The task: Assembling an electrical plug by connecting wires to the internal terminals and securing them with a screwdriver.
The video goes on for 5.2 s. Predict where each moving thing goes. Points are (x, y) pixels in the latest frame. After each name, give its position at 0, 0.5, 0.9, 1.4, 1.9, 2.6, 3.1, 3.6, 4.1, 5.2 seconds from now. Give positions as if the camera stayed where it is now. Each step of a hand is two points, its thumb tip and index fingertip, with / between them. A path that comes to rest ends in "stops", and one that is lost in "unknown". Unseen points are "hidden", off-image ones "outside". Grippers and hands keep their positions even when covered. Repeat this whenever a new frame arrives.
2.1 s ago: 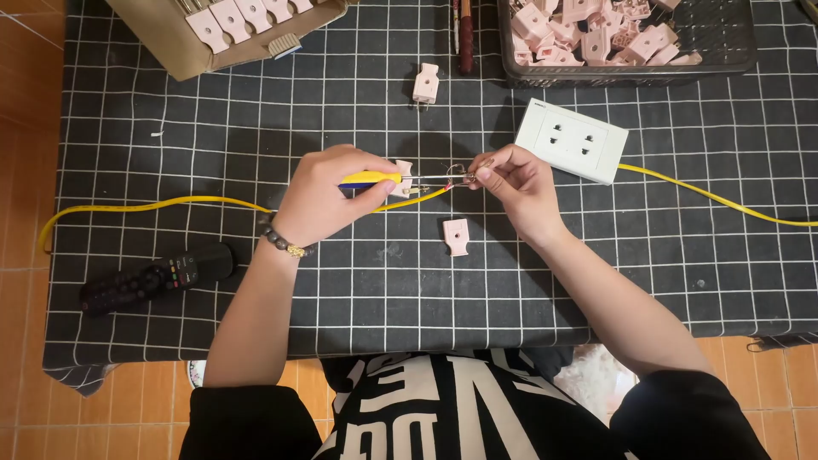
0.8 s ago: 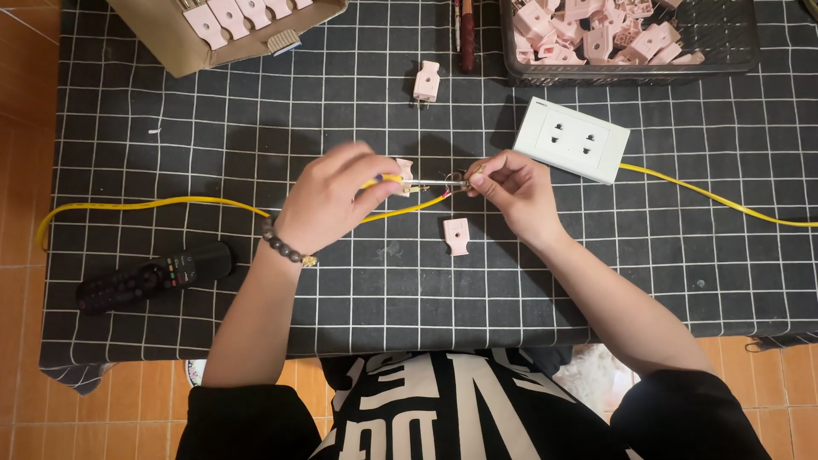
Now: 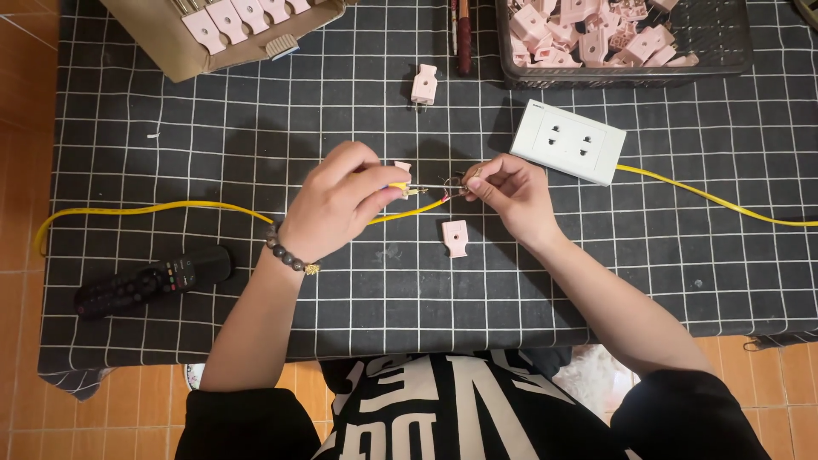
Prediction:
yellow and blue screwdriver: (401, 187) (401, 186) (388, 182) (394, 186) (361, 135) (361, 171) stops
yellow electrical cable: (224, 204) (224, 204) (224, 204) (224, 204) (224, 204) (234, 221) (234, 228) stops
brass plug pin: (468, 185) (470, 185) (470, 186) (471, 187) (470, 185) (456, 208) (453, 219) (446, 192) (441, 182) (440, 190)
brass plug pin: (415, 192) (415, 192) (415, 192) (415, 192) (415, 192) (415, 192) (415, 192) (415, 192) (415, 192) (489, 159)
left hand: (399, 187)/(406, 175) (396, 192)/(407, 172) (389, 187)/(410, 189) (391, 194)/(412, 191) (352, 140)/(358, 122) (432, 200)/(433, 194) (425, 192)/(428, 190) (418, 186)/(419, 186) (415, 179)/(416, 175) (354, 184)/(366, 153)
right hand: (468, 181)/(471, 183) (471, 180)/(475, 180) (467, 183)/(473, 185) (468, 182)/(474, 185) (467, 182)/(472, 181) (460, 200)/(461, 200) (456, 221)/(460, 214) (482, 164)/(477, 157) (449, 191)/(449, 166) (490, 161)/(474, 153)

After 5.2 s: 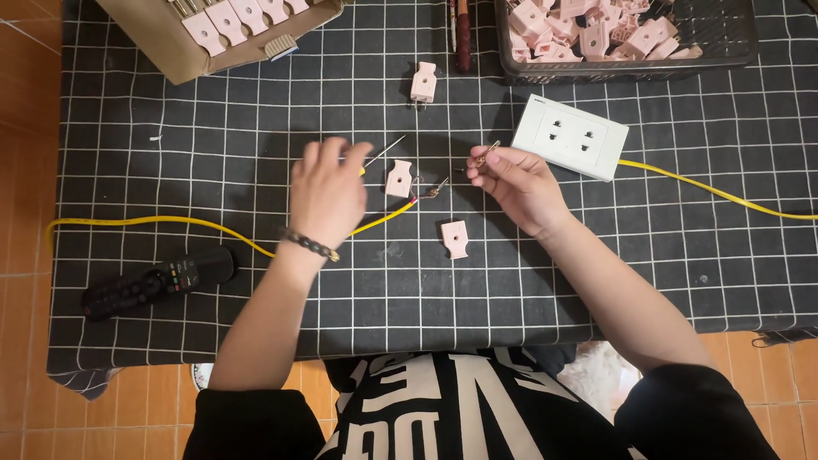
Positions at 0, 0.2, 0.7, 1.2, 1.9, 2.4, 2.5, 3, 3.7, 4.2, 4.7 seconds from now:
yellow and blue screwdriver: (364, 167) (360, 152) (395, 176) (395, 179) (403, 173) (402, 178) (401, 173) (402, 177) (392, 166) (364, 154) (364, 154)
brass plug pin: (486, 155) (490, 152) (483, 162) (478, 166) (484, 163) (481, 163) (483, 163) (482, 164) (483, 156) (484, 155) (467, 165)
left hand: (354, 182)/(364, 151) (347, 165)/(360, 142) (392, 180)/(403, 167) (389, 184)/(403, 172) (397, 178)/(405, 165) (394, 169)/(401, 173) (393, 173)/(405, 157) (389, 164)/(394, 181) (395, 164)/(398, 156) (406, 185)/(404, 183) (411, 211)/(396, 211)
right hand: (489, 157)/(473, 149) (493, 151)/(481, 145) (485, 161)/(474, 159) (481, 166)/(472, 166) (484, 164)/(478, 164) (481, 166)/(476, 164) (482, 165)/(477, 163) (480, 165)/(473, 163) (483, 156)/(477, 154) (486, 154)/(481, 152) (471, 164)/(467, 161)

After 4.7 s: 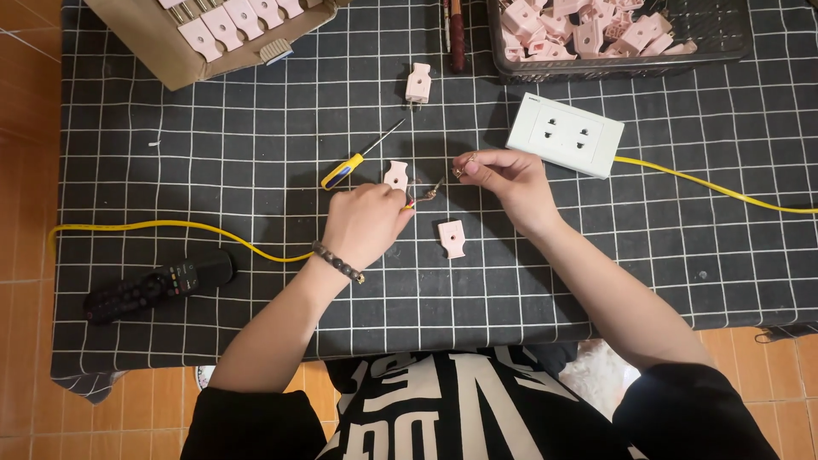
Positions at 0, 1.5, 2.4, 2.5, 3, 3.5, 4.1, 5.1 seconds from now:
yellow and blue screwdriver: (358, 158) (358, 158) (358, 158) (358, 158) (353, 159) (364, 137) (391, 176) (394, 180)
yellow electrical cable: (231, 235) (242, 214) (243, 221) (243, 222) (233, 204) stops
brass plug pin: (435, 189) (467, 218) (474, 217) (475, 215) (477, 190) stops
brass plug pin: (461, 166) (455, 191) (457, 183) (459, 183) (472, 166) stops
left hand: (408, 213)/(393, 213) (433, 217)/(441, 212) (437, 227)/(441, 219) (437, 226)/(443, 217) (337, 177)/(340, 149) (344, 140)/(350, 130) (380, 171)/(378, 165) (385, 179)/(399, 171)
right hand: (466, 165)/(462, 162) (458, 184)/(451, 181) (456, 195)/(459, 183) (459, 191)/(462, 181) (478, 167)/(481, 160) (480, 162)/(480, 158) (478, 166)/(478, 160) (475, 167)/(476, 161)

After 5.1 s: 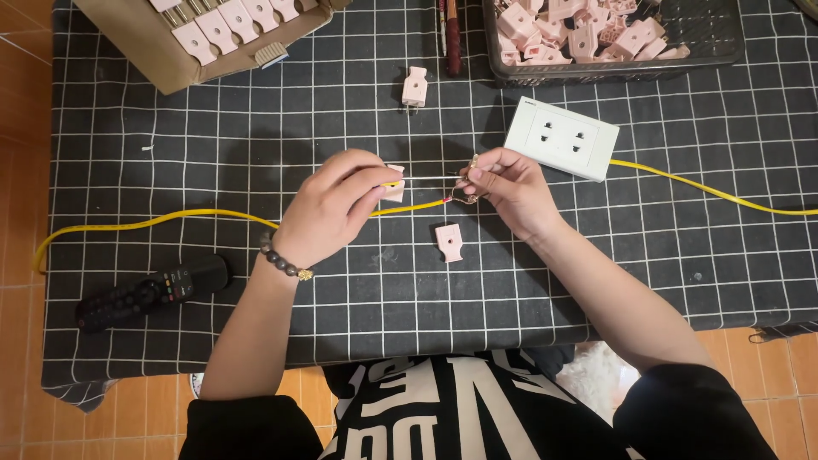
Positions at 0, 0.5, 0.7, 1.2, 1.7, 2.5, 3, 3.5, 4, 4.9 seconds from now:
yellow and blue screwdriver: (391, 185) (391, 188) (395, 188) (394, 189) (391, 190) (346, 143) (352, 157) stops
yellow electrical cable: (227, 212) (227, 214) (227, 213) (227, 213) (227, 213) (230, 211) (231, 215) (233, 221) (234, 221) (246, 230)
brass plug pin: (472, 198) (470, 201) (470, 199) (470, 200) (470, 198) (471, 179) (459, 156) (447, 131) (457, 141) (479, 150)
brass plug pin: (467, 171) (464, 175) (465, 174) (464, 174) (464, 174) (469, 164) (467, 169) (423, 119) (434, 123) (450, 142)
pink plug housing half: (449, 241) (449, 241) (449, 241) (449, 241) (449, 241) (449, 241) (449, 241) (449, 241) (452, 217) (469, 173)
left hand: (382, 183)/(396, 176) (387, 189)/(393, 168) (397, 198)/(401, 174) (385, 189)/(389, 156) (379, 186)/(393, 164) (341, 151)/(346, 131) (418, 205)/(423, 194) (400, 184)/(403, 167) (407, 190)/(413, 175) (430, 211)/(443, 181)
right hand: (471, 171)/(472, 165) (467, 175)/(468, 168) (468, 174)/(469, 166) (467, 172)/(470, 166) (469, 172)/(472, 168) (465, 165)/(472, 158) (468, 169)/(473, 163) (438, 255)/(441, 208) (448, 234)/(442, 197) (481, 165)/(463, 142)

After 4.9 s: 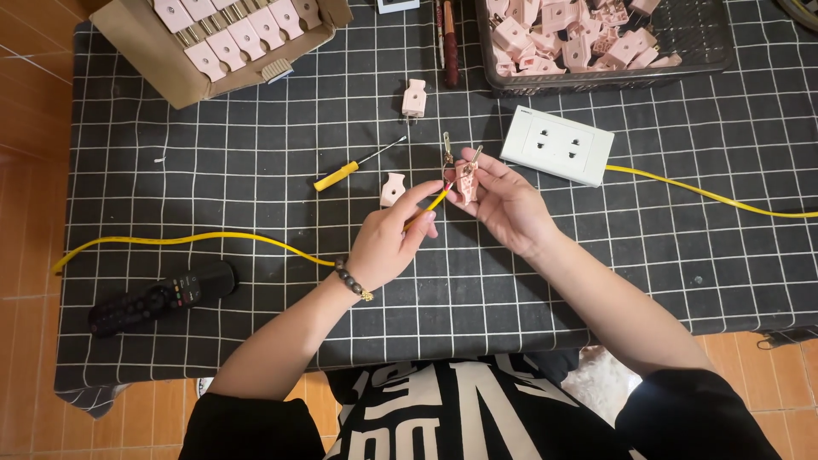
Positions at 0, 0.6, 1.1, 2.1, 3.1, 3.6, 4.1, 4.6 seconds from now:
yellow electrical cable: (252, 236) (253, 238) (252, 239) (246, 265) (248, 264) (253, 261) (261, 249) (261, 249)
brass plug pin: (476, 157) (476, 162) (462, 181) (433, 218) (435, 211) (450, 193) (465, 174) (462, 173)
brass plug pin: (447, 149) (445, 153) (446, 161) hidden hidden hidden (430, 184) (438, 187)
pink plug housing half: (467, 180) (460, 175) (466, 171) (428, 221) (435, 217) (441, 211) (459, 193) (457, 193)
left hand: (428, 216)/(441, 187) (433, 218)/(446, 194) (432, 220)/(449, 197) (419, 215)/(428, 204) (413, 214)/(426, 210) (421, 201)/(429, 180) (444, 237)/(435, 235) (445, 238)/(433, 242)
right hand: (478, 172)/(461, 150) (464, 183)/(450, 154) (462, 187)/(456, 150) (433, 225)/(407, 207) (430, 221)/(419, 208) (441, 207)/(431, 206) (460, 179)/(446, 189) (462, 181)/(446, 189)

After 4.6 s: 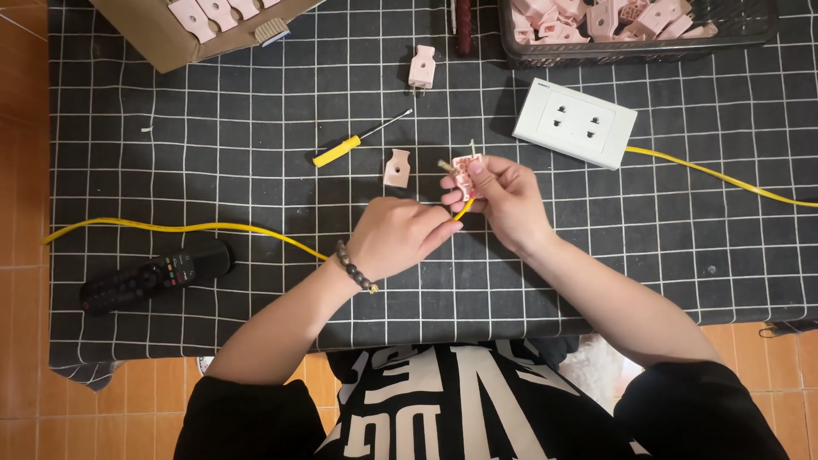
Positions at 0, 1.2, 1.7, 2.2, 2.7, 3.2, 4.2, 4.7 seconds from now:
brass plug pin: (473, 152) (441, 190) (446, 184) (468, 156) (464, 156) (464, 156) hidden hidden
brass plug pin: (446, 166) (428, 200) (434, 192) (455, 160) (453, 161) (453, 161) hidden hidden
pink plug housing half: (467, 174) (445, 207) (449, 202) (465, 174) (463, 175) (463, 175) (470, 183) (466, 183)
pink plug housing half: (397, 169) (397, 169) (397, 169) (399, 171) (406, 177) (400, 168) (460, 185) (455, 184)
left hand: (453, 222)/(440, 226) (424, 194)/(433, 194) (427, 193)/(438, 183) (404, 196)/(410, 165) (404, 182)/(422, 159) (410, 179)/(406, 154) (462, 212)/(463, 185) (459, 212)/(460, 189)
right hand: (472, 161)/(455, 168) (442, 202)/(428, 207) (446, 197)/(434, 206) (466, 166)/(451, 171) (463, 167)/(449, 172) (462, 166)/(449, 171) (456, 186)/(447, 162) (457, 194)/(447, 158)

